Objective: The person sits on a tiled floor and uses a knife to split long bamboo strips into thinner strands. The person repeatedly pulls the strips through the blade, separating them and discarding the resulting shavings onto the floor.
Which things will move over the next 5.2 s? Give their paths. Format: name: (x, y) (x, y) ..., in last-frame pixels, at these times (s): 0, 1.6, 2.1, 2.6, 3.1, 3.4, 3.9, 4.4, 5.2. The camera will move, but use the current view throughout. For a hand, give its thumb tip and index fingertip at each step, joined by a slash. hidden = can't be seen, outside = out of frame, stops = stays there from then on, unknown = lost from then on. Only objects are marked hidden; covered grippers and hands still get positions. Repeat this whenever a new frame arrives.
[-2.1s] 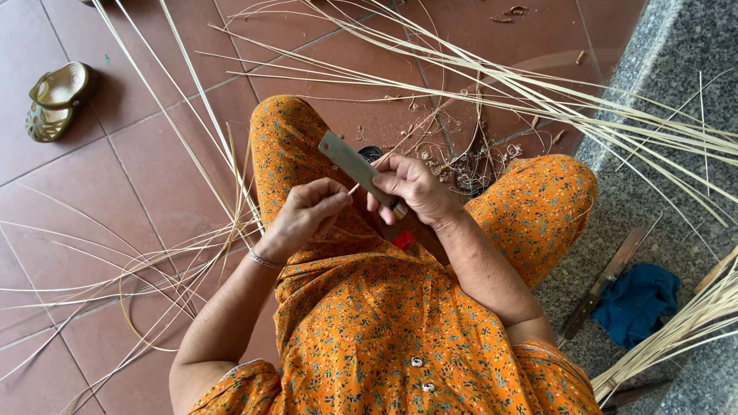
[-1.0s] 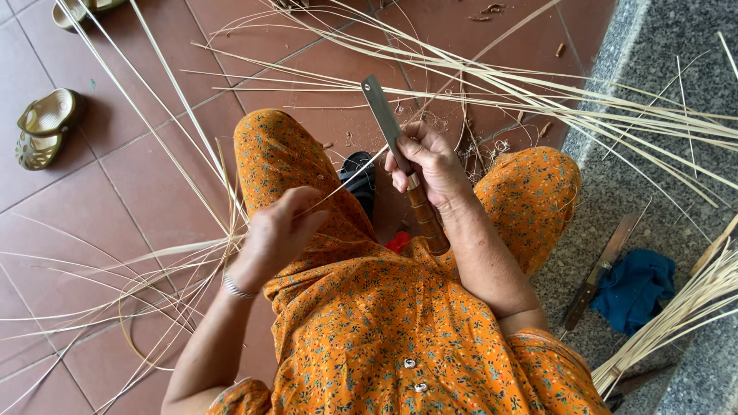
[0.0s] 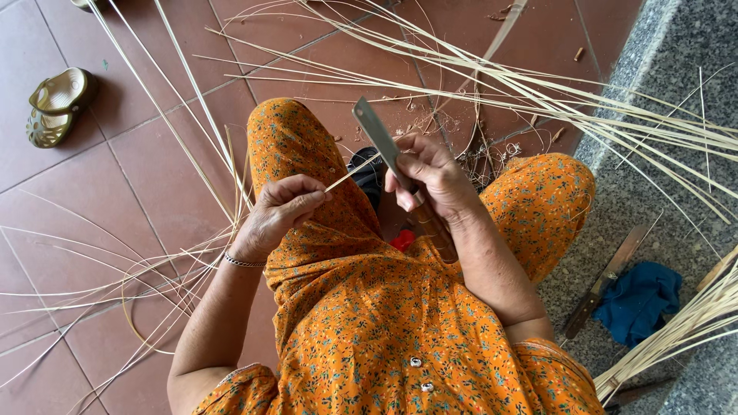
wood-handled square-tipped knife: (407, 183) (534, 150) (575, 124) (571, 112) (591, 130) (622, 147) (533, 177) (544, 179) (526, 162)
thin bamboo strip: (375, 158) hidden hidden hidden (16, 344) hidden hidden hidden hidden
long pale bamboo strip: hidden hidden hidden hidden hidden hidden hidden (452, 92) (470, 70)
left hand: (318, 195)/(327, 197) (60, 223)/(65, 228) unknown
right hand: (407, 155)/(393, 148) (568, 86)/(558, 89) (597, 84)/(589, 86) (584, 73)/(579, 81) (594, 90)/(592, 95) (648, 101)/(643, 108) (555, 150)/(545, 141) (572, 151)/(569, 135) (548, 138)/(539, 101)

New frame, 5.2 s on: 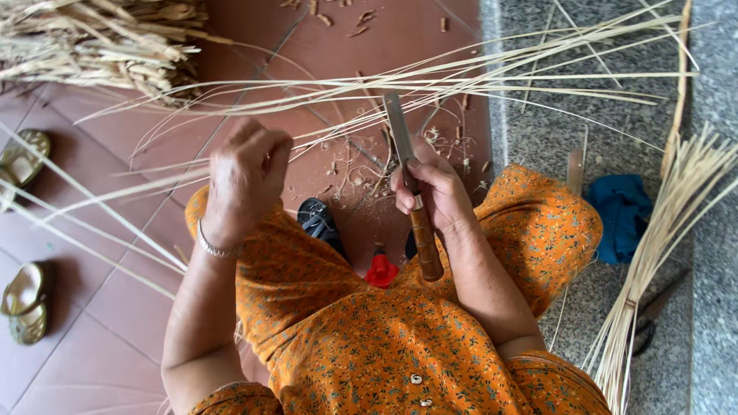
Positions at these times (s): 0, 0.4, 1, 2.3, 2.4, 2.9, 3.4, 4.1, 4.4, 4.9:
wood-handled square-tipped knife: (413, 188) (361, 218) (345, 239) (357, 227) (352, 233) (377, 218) (401, 199) (397, 205) (421, 192) (484, 157)
long pale bamboo strip: (311, 143) (358, 166) (330, 190) (345, 181) (340, 185) (342, 192) (355, 183) (355, 185) (345, 190) (236, 224)
left hand: (285, 143)/(283, 142) (274, 232)/(275, 222) (303, 231)/(301, 221) (298, 236)/(295, 220) (310, 225)/(307, 215) (281, 246)/(281, 244) (245, 266)/(247, 264) (275, 249)/(273, 246) (241, 260)/(241, 255) (219, 251)/(221, 245)
right hand: (416, 162)/(397, 128) (351, 199)/(336, 171) (337, 219)/(321, 207) (345, 206)/(339, 191) (341, 211)/(335, 197) (371, 194)/(367, 179) (391, 181)/(389, 163) (390, 183)/(386, 166) (418, 169)/(417, 153) (485, 134)/(483, 127)

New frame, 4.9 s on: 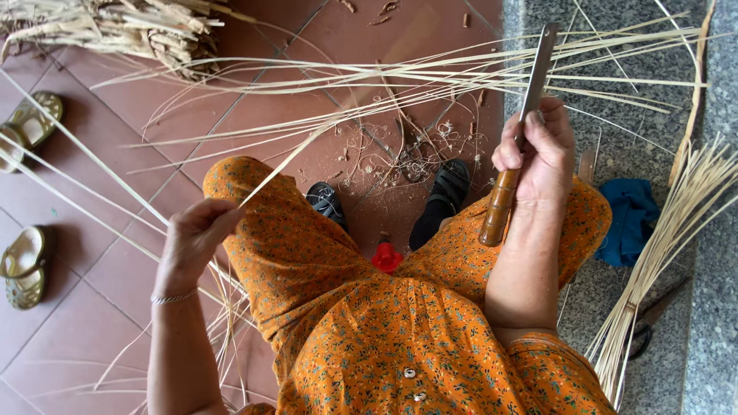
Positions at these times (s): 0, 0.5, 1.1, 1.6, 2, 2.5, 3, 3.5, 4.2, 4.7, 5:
wood-handled square-tipped knife: (520, 138) (370, 218) (400, 187) (447, 164) (507, 135) (404, 181) (490, 133) (365, 218) (359, 229) (368, 221) (378, 209)
long pale bamboo strip: (259, 188) (367, 160) (354, 173) (326, 190) (253, 203) (364, 158) (288, 214) (310, 191) (325, 195) (363, 160) (375, 149)
left hand: (240, 213)/(242, 207) (330, 197)/(336, 184) (297, 217)/(303, 211) (257, 233)/(265, 224) (238, 223)/(244, 216) (318, 197)/(323, 177) (279, 228)/(285, 223) (320, 193)/(320, 185) (318, 211)/(322, 203) (311, 220)/(320, 219) (301, 230)/(311, 230)
right hand: (524, 114)/(522, 108) (360, 198)/(347, 176) (395, 166)/(389, 153) (448, 142)/(442, 126) (514, 112)/(513, 102) (402, 157)/(387, 132) (501, 108)/(484, 88) (351, 196)/(339, 179) (347, 211)/(333, 193) (358, 201)/(343, 187) (372, 187)/(359, 172)

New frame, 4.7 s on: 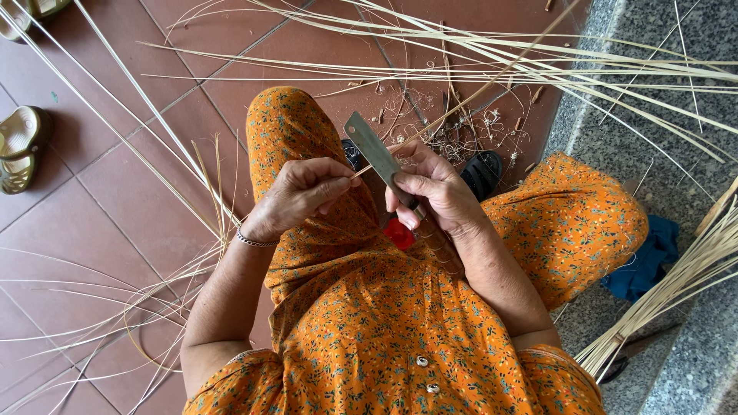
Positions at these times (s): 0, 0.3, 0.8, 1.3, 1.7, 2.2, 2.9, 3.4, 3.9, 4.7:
wood-handled square-tipped knife: (407, 198) (422, 189) (425, 183) (420, 193) (446, 169) (415, 187) (450, 173) (476, 158) (420, 181) (444, 175)
long pale bamboo strip: (421, 133) (437, 124) (441, 120) (447, 124) (456, 118) (458, 124) (461, 129) (444, 133) (431, 135) (410, 149)
left hand: (348, 182)/(357, 183) (336, 190)/(344, 192) (338, 188)/(344, 184) (343, 188)/(345, 192) (328, 198)/(329, 202) (320, 199)/(322, 202) (292, 205)/(296, 204) (239, 205)/(246, 204) (367, 167)/(366, 150) (336, 179)/(336, 174)
right hand: (402, 175)/(390, 156) (422, 165)/(412, 145) (416, 160)/(410, 141) (413, 166)/(407, 149) (441, 144)/(435, 133) (411, 164)/(403, 155) (453, 144)/(444, 141) (477, 130)/(471, 130) (419, 154)/(413, 150) (450, 146)/(443, 142)

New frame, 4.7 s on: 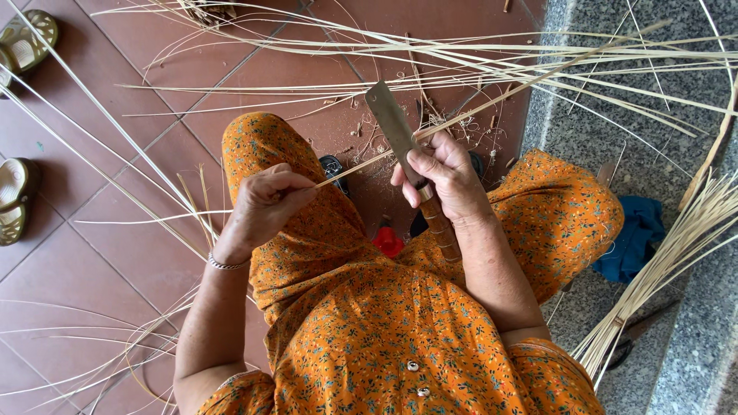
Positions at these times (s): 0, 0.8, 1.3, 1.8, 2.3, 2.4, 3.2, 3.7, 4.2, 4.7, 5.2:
wood-handled square-tipped knife: (416, 178) (411, 180) (433, 165) (469, 151) (451, 169) (436, 176) (428, 147) (471, 148) (464, 160) (374, 188) (343, 205)
long pale bamboo strip: (381, 157) (350, 169) (329, 160) (279, 170) (241, 163) (246, 169) (229, 187) (87, 142) (187, 106) (371, 103) (361, 102)
left hand: (314, 195)/(313, 190) (360, 194)/(366, 171) (291, 165)/(314, 158) (247, 174)/(269, 166) (226, 165)/(246, 153) (243, 165)/(260, 155) (251, 170)/(269, 165) (33, 142)/(42, 132) outside (300, 187)/(308, 187) (300, 205)/(305, 203)
right hand: (417, 149)/(411, 146) (409, 153)/(403, 151) (436, 138)/(431, 136) (473, 122)/(468, 124) (464, 146)/(442, 110) (442, 154)/(422, 112) (427, 129)/(430, 98) (481, 116)/(481, 82) (472, 138)/(455, 86) (363, 169)/(342, 144) (327, 184)/(316, 177)

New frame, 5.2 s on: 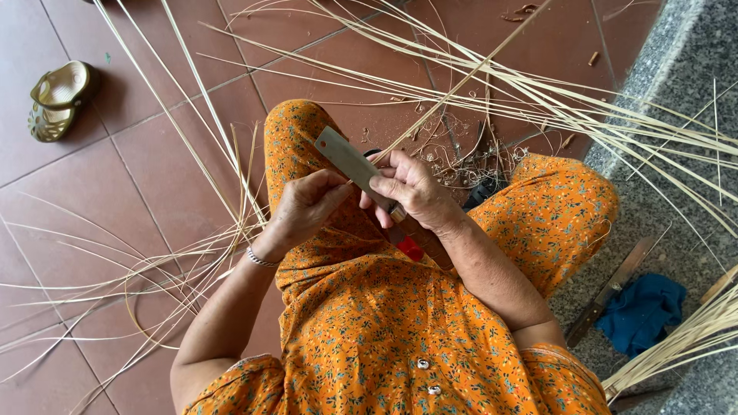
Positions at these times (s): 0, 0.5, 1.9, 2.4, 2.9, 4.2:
wood-handled square-tipped knife: (386, 202) (426, 173) (427, 168) (411, 185) (439, 174) (479, 170)
long pale bamboo strip: (432, 110) (439, 122) (445, 115) (449, 117) (466, 118) (443, 145)
left hand: (344, 190)/(347, 190) (283, 216)/(290, 219) (315, 200)/(321, 199) (349, 189)/(352, 189) (311, 206)/(315, 206) (328, 189)/(328, 186)
right hand: (377, 178)/(368, 168) (421, 147)/(417, 138) (423, 139)/(422, 133) (404, 160)/(403, 153) (436, 145)/(436, 137) (482, 144)/(487, 128)

